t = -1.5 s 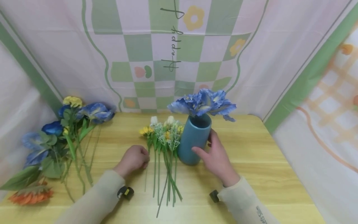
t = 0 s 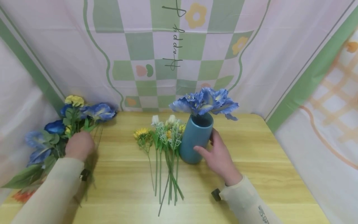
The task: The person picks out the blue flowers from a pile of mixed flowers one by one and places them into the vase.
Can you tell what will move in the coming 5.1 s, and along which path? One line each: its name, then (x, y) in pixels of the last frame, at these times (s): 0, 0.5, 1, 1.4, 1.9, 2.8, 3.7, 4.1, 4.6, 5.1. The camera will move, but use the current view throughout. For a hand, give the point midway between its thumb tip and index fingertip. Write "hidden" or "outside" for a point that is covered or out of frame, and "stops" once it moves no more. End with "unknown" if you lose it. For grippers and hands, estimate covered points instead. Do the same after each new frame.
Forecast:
blue iris: (96, 112) (83, 85) (127, 82) (207, 128) (302, 146) hidden (227, 110) stops
left hand: (97, 145) (95, 120) (141, 128) (187, 155) (205, 151) (203, 126) (203, 127) (199, 128) (172, 139) (115, 148)
right hand: (209, 135) (209, 135) (216, 146) (206, 152) (263, 143) unknown

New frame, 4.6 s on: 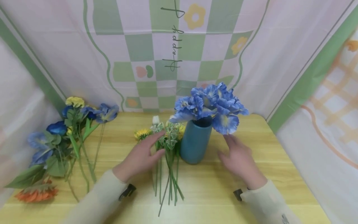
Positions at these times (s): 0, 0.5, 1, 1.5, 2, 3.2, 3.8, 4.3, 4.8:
blue iris: (105, 115) (105, 115) (106, 115) (108, 115) (113, 87) (315, 151) (235, 127) (201, 117) (192, 113)
left hand: (172, 140) (116, 148) (105, 149) (112, 147) (125, 137) (204, 153) (199, 128) stops
right hand: (229, 141) (230, 147) (231, 152) (230, 155) (227, 154) (267, 152) unknown

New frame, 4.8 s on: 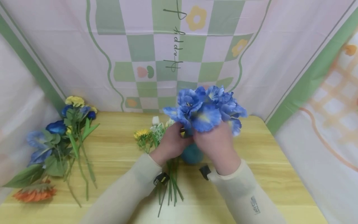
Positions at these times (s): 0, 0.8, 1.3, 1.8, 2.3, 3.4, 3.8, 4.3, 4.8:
blue iris: (193, 113) (187, 97) (185, 104) (190, 115) (193, 119) stops
yellow tulip: (75, 149) (75, 149) (75, 149) (75, 149) (75, 149) (75, 149) (76, 147) (72, 138) (76, 124)
yellow carnation: (74, 103) (74, 103) (74, 103) (74, 103) (74, 103) (74, 103) (74, 103) (85, 100) (103, 128)
left hand: (201, 129) (199, 126) (198, 128) (199, 129) (201, 128) (94, 157) (86, 162) (87, 150) (85, 135)
right hand: (207, 123) (195, 121) (196, 122) (199, 131) (208, 135) (204, 133) stops

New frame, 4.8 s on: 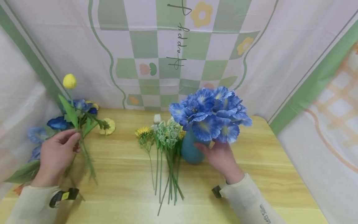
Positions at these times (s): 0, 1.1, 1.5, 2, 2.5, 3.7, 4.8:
yellow tulip: (77, 121) (111, 123) (149, 139) (158, 151) stops
yellow carnation: (105, 126) (127, 144) (127, 144) (127, 144) (123, 145) (121, 133) (164, 119)
left hand: (86, 132) (122, 133) (156, 145) (165, 161) (136, 166) (119, 162) (165, 153)

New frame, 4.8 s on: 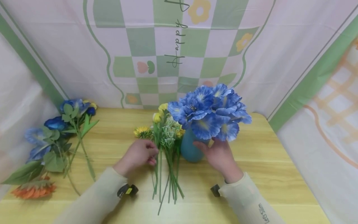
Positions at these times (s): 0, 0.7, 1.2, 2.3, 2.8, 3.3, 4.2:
blue iris: (77, 106) (77, 106) (77, 106) (69, 75) (65, 56) (90, 34) (318, 153)
left hand: (165, 152) (147, 156) (96, 153) unknown
right hand: (205, 134) (205, 132) (205, 132) (205, 132) (207, 132) (209, 133) (227, 160)

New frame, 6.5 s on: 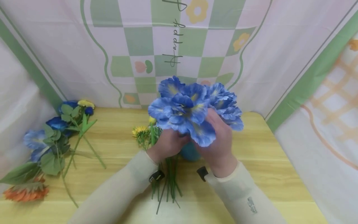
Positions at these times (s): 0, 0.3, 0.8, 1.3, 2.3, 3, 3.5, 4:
blue iris: (182, 112) (182, 102) (172, 96) (190, 106) (196, 109) stops
blue rose with leaves: (69, 112) (69, 112) (69, 112) (69, 112) (69, 112) (66, 103) (65, 99) (65, 56)
left hand: (200, 128) (200, 127) (200, 125) (203, 126) (150, 120) unknown
right hand: (205, 116) (200, 113) (200, 123) (219, 127) (235, 140) (236, 143) (237, 146) (227, 152)

